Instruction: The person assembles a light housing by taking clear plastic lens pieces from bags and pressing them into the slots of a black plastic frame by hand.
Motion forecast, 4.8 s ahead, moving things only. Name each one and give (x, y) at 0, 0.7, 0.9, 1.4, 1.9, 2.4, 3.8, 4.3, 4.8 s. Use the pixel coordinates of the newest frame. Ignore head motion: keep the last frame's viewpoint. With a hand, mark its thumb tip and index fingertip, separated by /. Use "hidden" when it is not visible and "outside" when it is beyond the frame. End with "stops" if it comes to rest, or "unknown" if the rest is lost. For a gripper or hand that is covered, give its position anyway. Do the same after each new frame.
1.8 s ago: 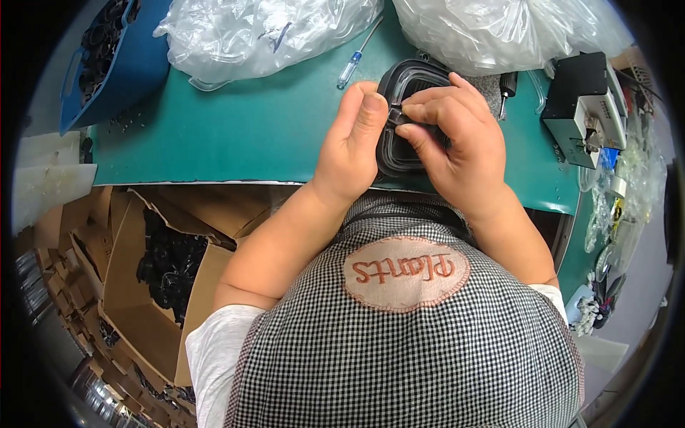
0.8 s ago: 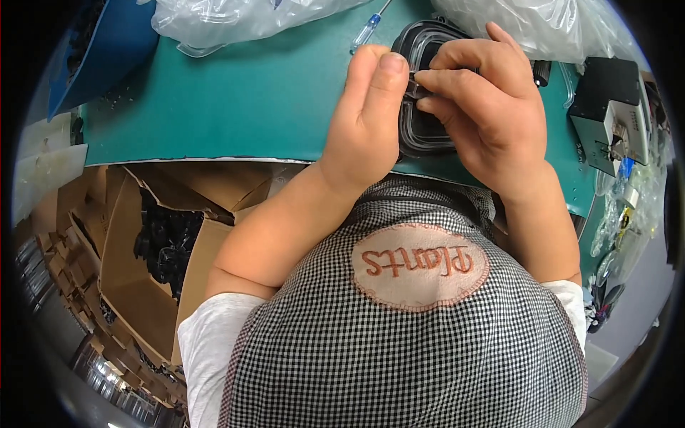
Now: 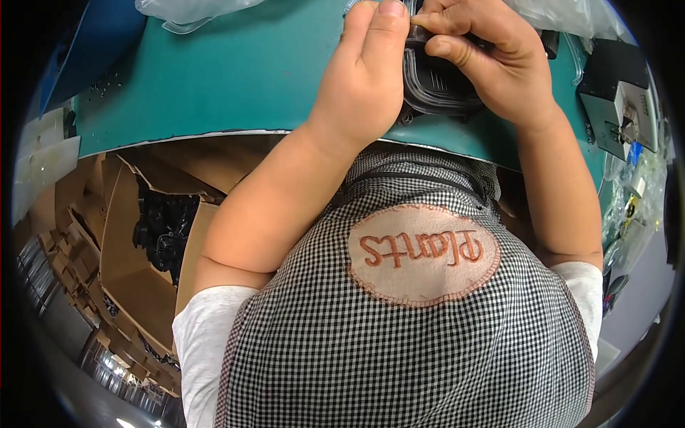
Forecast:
black plastic light housing frame: (444, 51) (445, 55) (450, 57) (446, 67) (463, 73) (455, 71) (452, 62) (445, 65) (445, 67)
small clear plastic lens piece: (416, 33) (407, 60) (405, 68) (398, 89) (411, 74) (416, 71) (402, 51) (406, 52) (406, 57)
left hand: (390, 13)/(415, 27) (431, 32)/(417, 32) (438, 47)/(420, 40) (422, 99)/(403, 44) (429, 98)/(384, 15) (407, 80)/(416, 59) (391, 57)/(401, 43) (389, 62)/(402, 46) (397, 65)/(401, 48)
right hand: (431, 51)/(438, 33) (433, 58)/(433, 37) (441, 70)/(446, 38) (471, 87)/(539, 26) (488, 80)/(485, 46) (478, 68)/(472, 46) (486, 54)/(479, 20) (462, 58)/(463, 38) (478, 50)/(468, 23)

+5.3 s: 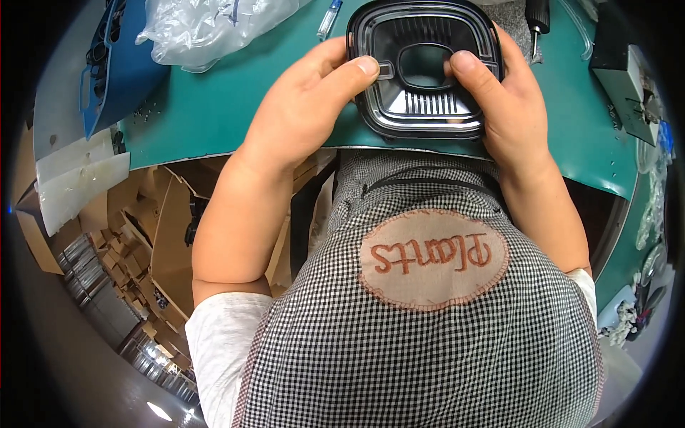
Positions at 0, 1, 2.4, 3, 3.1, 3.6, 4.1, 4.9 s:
black plastic light housing frame: (425, 68) (437, 76) (426, 16) (431, 30) (424, 29) (391, 15) (409, 6) (407, 37)
left hand: (373, 59)/(384, 46) (391, 86)/(402, 61) (425, 34)/(427, 24) (431, 25)/(431, 23) (426, 22)/(429, 20) outside (382, 2)/(405, 9) (391, 30)/(403, 26)
right hand: (457, 55)/(453, 25) (468, 72)/(466, 17) (400, 37)/(397, 15) (407, 41)/(416, 20) (406, 40)/(408, 19) unknown

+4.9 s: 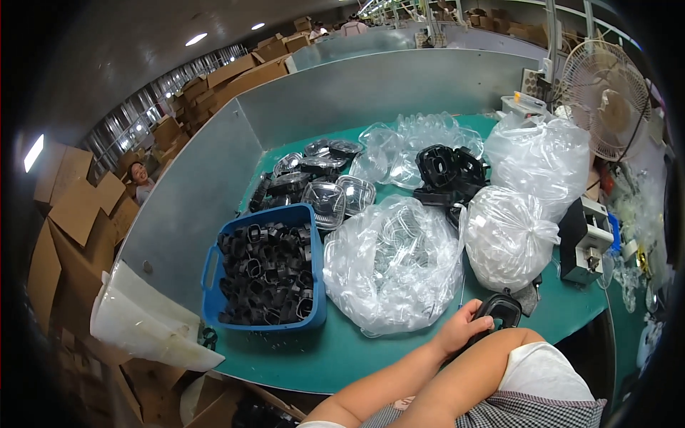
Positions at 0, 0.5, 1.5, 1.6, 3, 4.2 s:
left hand: (490, 319)/(490, 315) (493, 314)/(493, 309) (496, 315)/(488, 302) (495, 314)/(486, 300) (488, 305)/(481, 296) (483, 303)/(489, 300)
right hand: outside outside (501, 303)/(495, 287) (500, 303)/(494, 287) (490, 320)/(489, 304) (494, 315)/(496, 307)

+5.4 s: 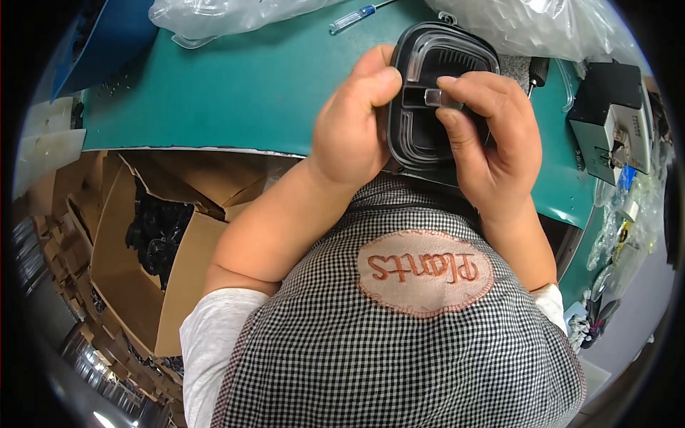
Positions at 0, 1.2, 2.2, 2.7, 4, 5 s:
black plastic light housing frame: (445, 98) (440, 103) (440, 102) (442, 103) (414, 92) (420, 94)
small clear plastic lens piece: (439, 98) (419, 100) (421, 103) (424, 105) (360, 108) (369, 105)
left hand: (383, 65)/(424, 56) (374, 49)/(423, 63) (376, 52)/(423, 59) (375, 50)/(422, 59) (373, 113)/(377, 71) (385, 110)/(390, 80)
right hand: (440, 113)/(448, 85) (420, 115)/(429, 96) (427, 117)/(440, 100) (427, 120)/(440, 102) (477, 114)/(484, 44) (451, 120)/(441, 71)

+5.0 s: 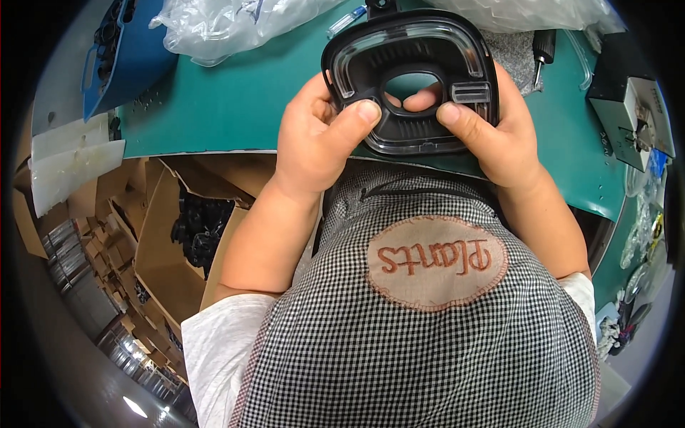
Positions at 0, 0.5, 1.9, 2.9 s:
black plastic light housing frame: (411, 85) (432, 64) (420, 71) (433, 63)
small clear plastic lens piece: (364, 102) (389, 66) (380, 81) (393, 65)
left hand: (376, 104)/(384, 75) (303, 67)/(380, 62) (378, 77)/(391, 72) (331, 50)/(391, 69)
right hand: (442, 107)/(431, 59) (470, 72)/(440, 57) (477, 70)/(441, 54) (488, 47)/(445, 51)

